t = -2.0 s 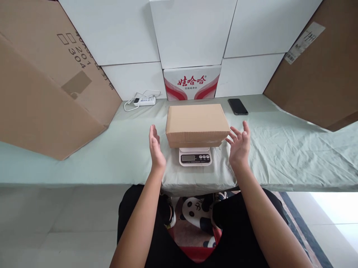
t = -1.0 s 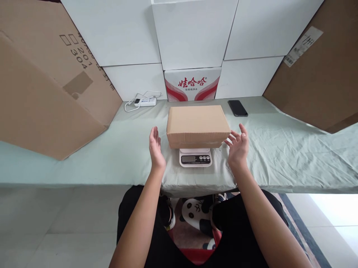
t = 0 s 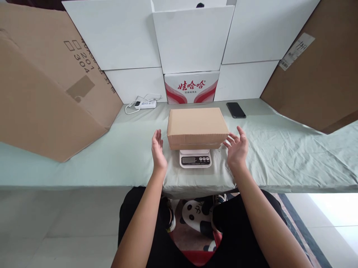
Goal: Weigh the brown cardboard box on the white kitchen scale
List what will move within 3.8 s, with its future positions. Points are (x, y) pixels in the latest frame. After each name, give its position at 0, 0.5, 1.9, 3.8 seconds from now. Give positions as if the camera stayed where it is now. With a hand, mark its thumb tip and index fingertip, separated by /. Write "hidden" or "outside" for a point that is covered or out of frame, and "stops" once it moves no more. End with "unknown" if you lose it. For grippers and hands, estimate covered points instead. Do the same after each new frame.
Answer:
brown cardboard box: (197, 128) (197, 128) (197, 128) (202, 104)
left hand: (152, 137)/(157, 128) (154, 137)/(160, 129) (157, 137)/(165, 131) (168, 110)/(176, 107)
right hand: (242, 133)/(237, 127) (240, 133)/(235, 127) (237, 132)/(231, 128) (225, 111)/(231, 99)

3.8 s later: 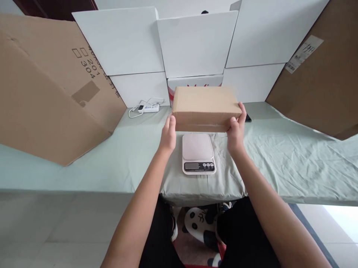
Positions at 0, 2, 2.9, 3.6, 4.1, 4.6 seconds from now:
brown cardboard box: (206, 109) (198, 118) (203, 129) stops
left hand: (171, 115)/(179, 112) (170, 119)/(179, 118) (163, 139)/(173, 136) (167, 138)/(169, 136) (165, 138)/(173, 131) (157, 134)/(165, 128)

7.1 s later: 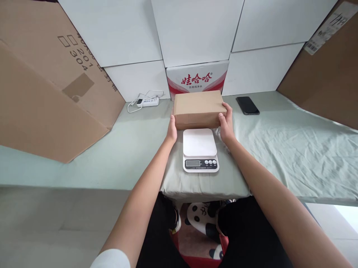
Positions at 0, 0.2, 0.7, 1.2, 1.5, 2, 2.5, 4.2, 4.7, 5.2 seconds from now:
brown cardboard box: (199, 109) (199, 111) (199, 112) (201, 105) (206, 109) (204, 128) stops
left hand: (170, 113)/(177, 107) (169, 112)/(177, 108) (167, 112)/(179, 108) (170, 111)/(179, 104) (170, 121)/(179, 109) (168, 143)/(175, 126) (169, 142)/(177, 126) (152, 132)/(160, 121) stops
right hand: (219, 114)/(221, 104) (220, 113)/(221, 104) (224, 110)/(223, 102) (223, 109)/(227, 96) (232, 120)/(240, 99) (233, 140)/(238, 120) (233, 139)/(238, 120) (253, 126)/(246, 125) (243, 128)/(245, 140) (242, 132)/(243, 139)

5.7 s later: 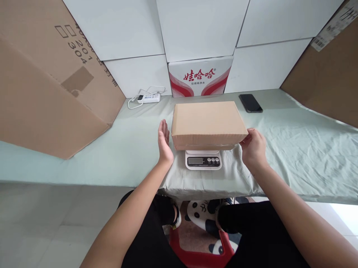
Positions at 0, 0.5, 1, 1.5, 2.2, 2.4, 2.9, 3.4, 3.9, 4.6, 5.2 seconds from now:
brown cardboard box: (208, 126) (208, 126) (208, 125) (207, 122) (206, 103) (203, 106) (202, 109) (204, 105) (206, 119) (208, 124) (207, 125)
left hand: (156, 130)/(162, 118) (160, 131)/(165, 118) (167, 135)/(173, 121) (167, 134)/(178, 122) (171, 109)/(181, 102) (171, 109)/(180, 104) (166, 109)/(172, 105) (172, 107)/(184, 105) (163, 128)/(177, 118) (166, 133)/(179, 123) (167, 132)/(179, 124)
right hand: (246, 128)/(247, 137) (251, 129)/(248, 132) (238, 137)/(242, 119) (233, 133)/(244, 113) (227, 112)/(236, 94) (221, 111)/(226, 98) (229, 110)/(232, 101) (223, 110)/(229, 96) (233, 135)/(244, 112) (234, 138)/(240, 119) (235, 137)/(240, 121)

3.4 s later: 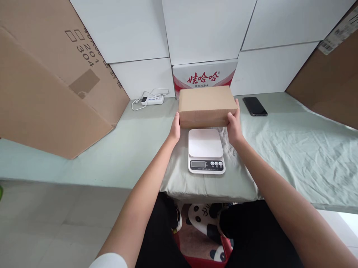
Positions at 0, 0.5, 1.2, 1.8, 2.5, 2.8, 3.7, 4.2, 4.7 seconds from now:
brown cardboard box: (207, 107) (209, 122) (211, 127) (211, 128) (211, 128) (211, 128) (210, 128) (210, 128) (211, 107)
left hand: (175, 109)/(187, 108) (167, 131)/(180, 121) (170, 136)/(183, 126) (171, 134)/(182, 126) (154, 129)/(166, 119) (160, 132)/(172, 120) (164, 132)/(178, 121) (169, 133)/(179, 122) (171, 113)/(181, 104)
right hand: (226, 113)/(233, 99) (237, 139)/(249, 115) (238, 142)/(245, 123) (239, 142)/(244, 124) (258, 132)/(262, 118) (252, 134)/(254, 120) (251, 137)/(247, 120) (241, 138)/(245, 121) (243, 116)/(249, 97)

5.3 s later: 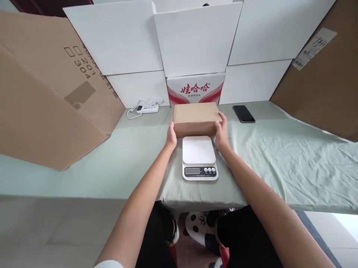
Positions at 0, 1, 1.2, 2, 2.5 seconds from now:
brown cardboard box: (197, 120) (197, 119) (197, 119) (200, 128) (201, 135)
left hand: (171, 119)/(179, 116) (167, 122)/(174, 118) (170, 122)/(177, 118) (160, 138)/(173, 127) (163, 149)/(176, 137)

